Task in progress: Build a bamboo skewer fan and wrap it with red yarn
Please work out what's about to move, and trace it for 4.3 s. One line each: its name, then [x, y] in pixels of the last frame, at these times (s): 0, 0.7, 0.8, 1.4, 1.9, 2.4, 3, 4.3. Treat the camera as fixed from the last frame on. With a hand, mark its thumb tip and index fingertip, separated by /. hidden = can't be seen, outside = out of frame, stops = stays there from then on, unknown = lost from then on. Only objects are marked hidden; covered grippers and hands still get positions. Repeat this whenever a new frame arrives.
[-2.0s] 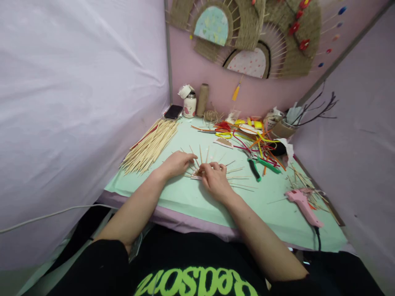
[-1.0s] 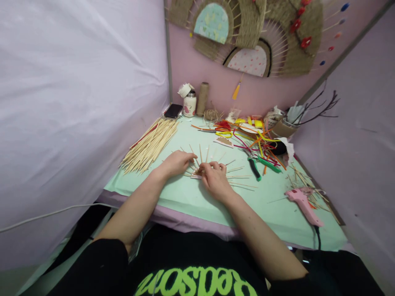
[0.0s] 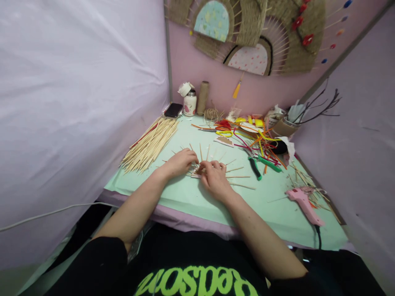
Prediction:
left hand: [189, 162]/[198, 165] [192, 164]/[201, 169] [191, 162]/[200, 166] [189, 157]/[198, 159] [186, 154]/[194, 157] [196, 164]/[198, 165] [187, 154]/[193, 160] [195, 164]/[197, 167]
right hand: [204, 175]/[198, 167] [218, 168]/[216, 164] [222, 167]/[223, 163] [223, 162]/[225, 161] [209, 169]/[203, 168] [204, 173]/[199, 172] stops

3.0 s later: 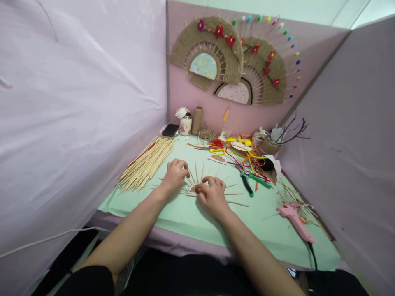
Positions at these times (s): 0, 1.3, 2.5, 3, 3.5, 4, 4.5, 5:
left hand: [184, 173]/[189, 178] [191, 182]/[194, 184] [188, 178]/[193, 181] [182, 171]/[191, 169] [171, 161]/[175, 151] [185, 178]/[195, 173] [187, 180]/[197, 177] [189, 181]/[197, 177]
right hand: [201, 190]/[196, 190] [199, 190]/[194, 190] [198, 191]/[194, 190] [203, 188]/[200, 180] [212, 186]/[209, 183] [203, 191]/[198, 188] stops

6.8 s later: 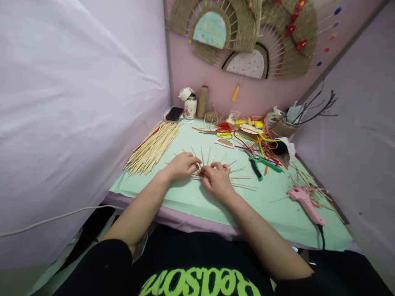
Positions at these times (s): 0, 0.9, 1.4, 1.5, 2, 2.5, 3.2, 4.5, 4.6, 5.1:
left hand: [194, 165]/[202, 164] [194, 165]/[201, 163] [194, 165]/[201, 164] [194, 165]/[201, 164] [194, 165]/[201, 164] [194, 165]/[201, 164] [194, 165]/[201, 164] [194, 165]/[200, 164] [194, 165]/[201, 164] [184, 148]/[189, 146]
right hand: [205, 176]/[201, 174] [205, 176]/[201, 173] [206, 176]/[201, 173] [206, 176]/[201, 174] [205, 176]/[201, 173] [205, 176]/[201, 173] [205, 176]/[201, 173] [206, 176]/[201, 171] [207, 175]/[202, 168] [266, 166]/[281, 157]

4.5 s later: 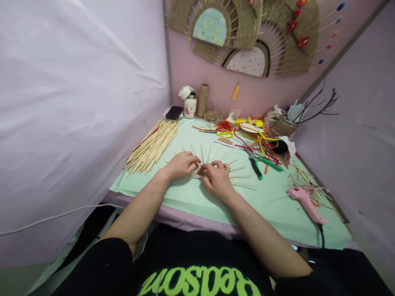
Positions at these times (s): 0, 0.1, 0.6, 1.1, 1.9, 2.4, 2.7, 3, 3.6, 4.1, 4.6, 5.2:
pink hot glue gun: [305, 202] [305, 202] [305, 202] [305, 202] [335, 175] [249, 169] [234, 171] [219, 175] stops
left hand: [194, 164]/[200, 163] [194, 164]/[200, 163] [183, 147]/[188, 145] [182, 144]/[186, 142] [184, 148]/[186, 148] [184, 160]/[187, 163] [183, 160]/[186, 162] [182, 156]/[185, 159] stops
right hand: [206, 175]/[201, 170] [207, 174]/[202, 167] [266, 165]/[281, 156] [320, 194]/[317, 195] [322, 181]/[312, 181] [248, 175]/[239, 175] [235, 175]/[228, 178] [221, 179]/[216, 183] [218, 177]/[215, 185] [218, 177]/[216, 186] [220, 179]/[218, 188] [221, 179]/[219, 188]

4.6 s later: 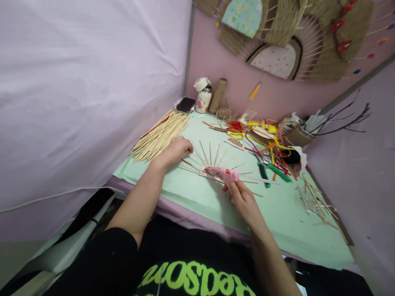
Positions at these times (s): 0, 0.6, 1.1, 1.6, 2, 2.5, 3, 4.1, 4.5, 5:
pink hot glue gun: [226, 177] [228, 177] [276, 181] [314, 206] [308, 210] [311, 213] stops
left hand: [188, 151]/[191, 155] [188, 152]/[191, 155] [189, 153]/[191, 157] [190, 155]/[191, 160] stops
right hand: [230, 181]/[225, 189] [231, 182]/[226, 190] [277, 189]/[266, 185] [310, 207]/[316, 204] [307, 207]/[319, 202] [214, 179]/[208, 177] [212, 177]/[205, 173] stops

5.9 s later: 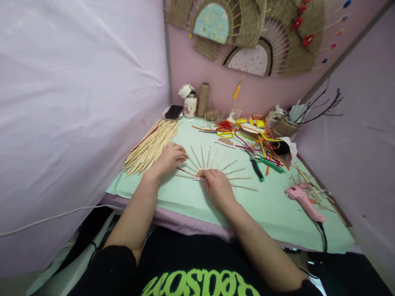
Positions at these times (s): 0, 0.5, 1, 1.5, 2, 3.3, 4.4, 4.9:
left hand: [185, 157]/[187, 158] [186, 163]/[188, 168] [187, 163]/[188, 168] [187, 163]/[188, 168] [185, 162]/[190, 164] [197, 178]/[200, 176] [189, 174]/[196, 169] [180, 172]/[190, 166]
right hand: [206, 178]/[201, 177] [206, 178]/[200, 176] [203, 178]/[198, 175] [202, 179]/[198, 175] [201, 179]/[198, 175] [202, 178]/[198, 174] [215, 174]/[212, 167] [213, 175]/[209, 165]

